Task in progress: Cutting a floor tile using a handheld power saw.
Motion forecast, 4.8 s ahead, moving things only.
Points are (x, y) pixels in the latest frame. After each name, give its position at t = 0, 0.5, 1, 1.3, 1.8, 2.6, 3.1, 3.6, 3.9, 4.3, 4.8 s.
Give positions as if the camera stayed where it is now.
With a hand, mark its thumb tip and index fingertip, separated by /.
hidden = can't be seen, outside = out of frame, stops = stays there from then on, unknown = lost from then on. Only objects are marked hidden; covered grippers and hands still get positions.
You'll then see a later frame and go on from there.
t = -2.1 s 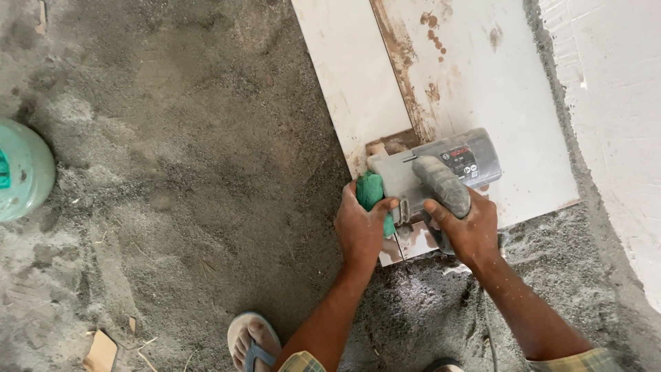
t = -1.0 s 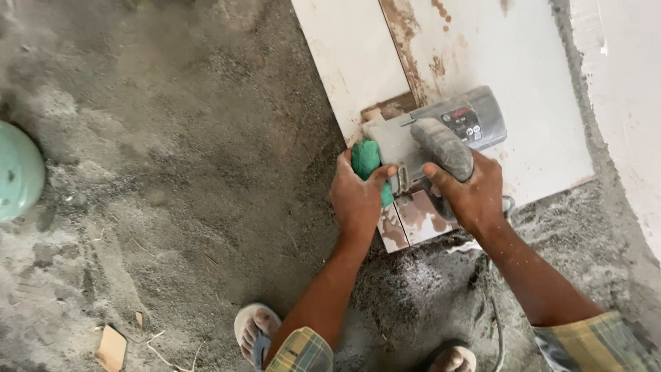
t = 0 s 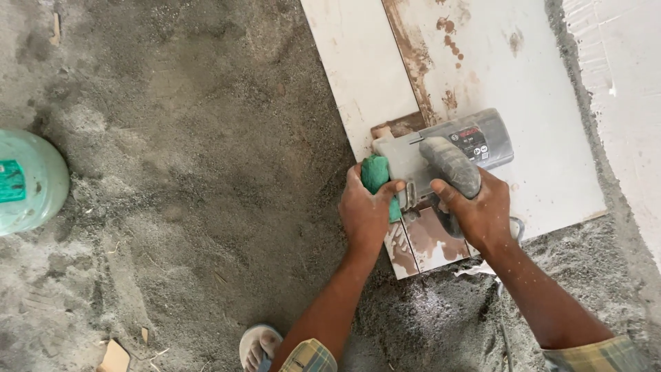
grey Bosch power tile saw: (444, 157) (440, 148) (431, 138) (433, 137) (438, 143) (439, 138) (437, 132) (436, 125) (436, 119) (434, 112) (431, 103)
green sponge: (377, 177) (373, 169) (368, 160) (369, 162) (369, 167) (373, 162) (370, 158) (368, 151) (367, 145) (365, 138) (361, 130)
left hand: (409, 182)/(367, 167) (406, 172)/(363, 159) (397, 164)/(356, 150) (391, 166)/(358, 154) (398, 172)/(357, 155) (402, 159)/(363, 154) (401, 155)/(360, 150) (401, 147)/(358, 145) (397, 143)/(359, 137) (397, 134)/(357, 132) (393, 128)/(354, 123)
right hand: (434, 184)/(445, 175) (430, 173)/(444, 166) (425, 169)/(439, 158) (426, 173)/(441, 165) (438, 216)/(454, 201) (428, 196)/(438, 182) (428, 187)/(439, 174) (430, 181)/(439, 165) (428, 173)/(438, 160) (426, 166)/(436, 156) (424, 156)/(435, 143)

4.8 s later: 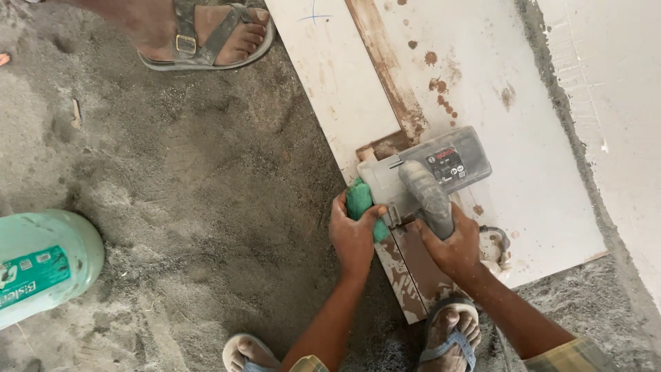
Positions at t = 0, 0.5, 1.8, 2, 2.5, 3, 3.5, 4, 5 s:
grey Bosch power tile saw: (423, 174) (421, 168) (408, 148) (407, 144) (404, 136) (402, 129) (398, 120) (393, 110) (384, 96)
green sponge: (360, 203) (358, 197) (347, 176) (345, 172) (342, 164) (340, 156) (337, 147) (333, 136) (327, 123)
left hand: (389, 204)/(354, 191) (385, 198)/(349, 186) (373, 176)/(340, 166) (369, 173)/(338, 162) (367, 163)/(334, 156) (363, 155)/(333, 148) (362, 146)/(327, 139) (356, 136)/(320, 129) (351, 122)/(316, 117)
right hand: (420, 223)/(430, 207) (416, 216)/(425, 200) (404, 191)/(415, 175) (403, 187)/(413, 172) (398, 178)/(409, 160) (396, 170)/(409, 156) (391, 158)/(404, 144) (388, 149)/(401, 136) (382, 134)/(393, 121)

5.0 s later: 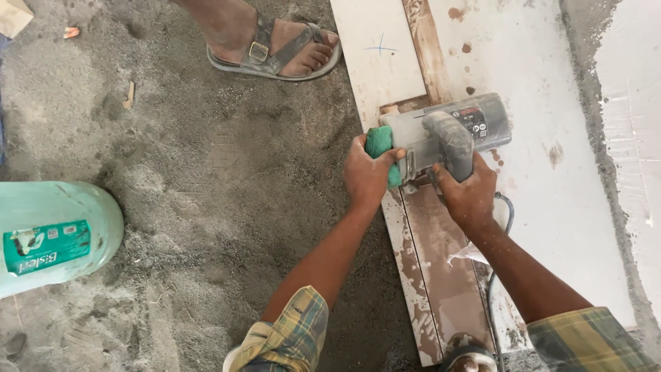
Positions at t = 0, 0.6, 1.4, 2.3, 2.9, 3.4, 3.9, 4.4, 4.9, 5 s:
grey Bosch power tile saw: (444, 131) (442, 122) (438, 108) (430, 103) (428, 101) (426, 101) (429, 100) (428, 110) (431, 96) (430, 96)
green sponge: (380, 146) (379, 135) (374, 122) (367, 111) (367, 112) (371, 113) (368, 116) (362, 122) (365, 111) (365, 109)
black power cord: (510, 215) (510, 215) (510, 215) (510, 215) (510, 215) (567, 294) outside outside outside outside
left hand: (406, 150)/(368, 138) (405, 141)/(364, 128) (400, 127)/(361, 116) (389, 114)/(358, 104) (393, 116)/(359, 107) (387, 118)/(362, 111) (389, 119)/(355, 104) (384, 116)/(349, 121) (390, 109)/(356, 107) (389, 110)/(357, 106)
right hand: (437, 167)/(448, 156) (434, 156)/(447, 143) (430, 142)/(442, 128) (505, 345)/(515, 339) outside outside outside (579, 74)/outside (415, 156)/(421, 148) (417, 155)/(426, 143)

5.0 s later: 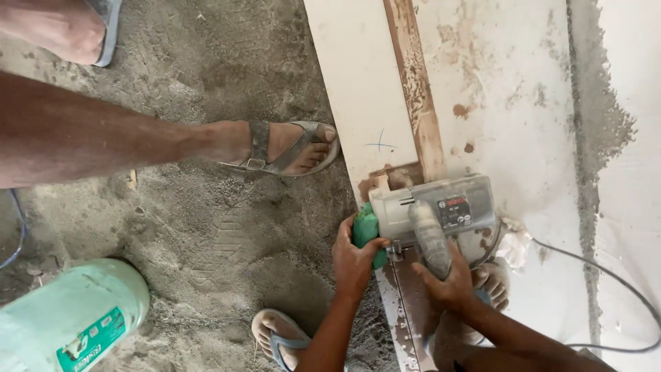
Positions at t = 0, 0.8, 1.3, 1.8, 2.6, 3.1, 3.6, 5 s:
grey Bosch power tile saw: (431, 212) (428, 202) (426, 191) (426, 181) (422, 166) (421, 156) (417, 147) (411, 122)
green sponge: (366, 229) (363, 220) (361, 210) (359, 200) (355, 186) (352, 178) (350, 169) (342, 141)
left hand: (389, 240)/(358, 217) (387, 226)/(355, 207) (385, 218)/(353, 198) (383, 208)/(350, 188) (379, 194)/(348, 173) (375, 185)/(344, 163) (374, 173)/(339, 155) (365, 148)/(334, 130)
right hand: (415, 269)/(424, 250) (417, 255)/(422, 248) (416, 245)/(423, 237) (413, 233)/(419, 224) (410, 219)/(416, 210) (406, 209)/(413, 198) (403, 199)/(411, 187) (398, 170)/(407, 158)

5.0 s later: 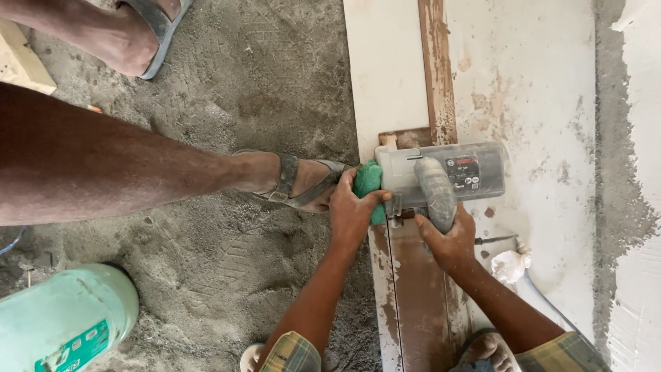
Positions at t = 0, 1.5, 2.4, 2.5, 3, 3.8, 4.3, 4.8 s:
grey Bosch power tile saw: (439, 176) (438, 148) (434, 130) (434, 128) (433, 120) (434, 103) (434, 97) (433, 86)
green sponge: (369, 183) (368, 155) (366, 136) (365, 134) (364, 126) (364, 110) (363, 105) (363, 93)
left hand: (391, 193)/(362, 171) (391, 161)/(358, 142) (388, 144)/(358, 125) (387, 142)/(358, 122) (386, 132)/(354, 113) (387, 115)/(354, 97) (386, 110)/(353, 93) (385, 99)/(353, 82)
right hand: (420, 219)/(429, 208) (417, 185)/(426, 177) (417, 165)/(422, 152) (415, 161)/(421, 150) (415, 152)/(420, 139) (416, 134)/(420, 122) (415, 127)/(421, 117) (414, 116)/(418, 104)

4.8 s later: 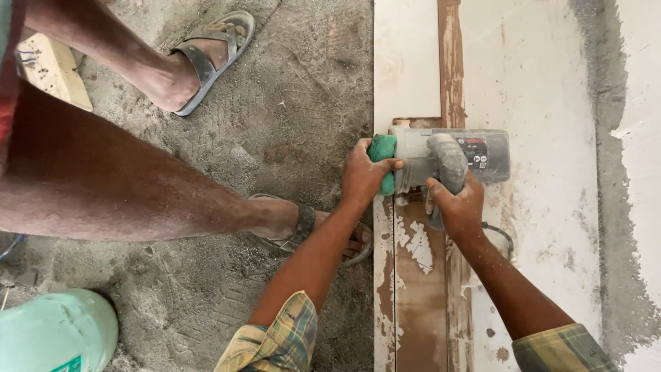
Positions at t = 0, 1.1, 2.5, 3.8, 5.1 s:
grey Bosch power tile saw: (449, 158) (450, 137) (458, 126) (443, 109) (444, 92)
green sponge: (383, 154) (385, 133) (384, 124) (379, 114) (378, 99)
left hand: (404, 163)/(374, 143) (405, 143)/(377, 125) (403, 132)/(375, 114) (400, 117)/(370, 104) (401, 101)/(371, 94)
right hand: (430, 183)/(434, 172) (433, 159)/(439, 151) (432, 151)/(440, 134) (420, 143)/(432, 132) (423, 128)/(434, 119)

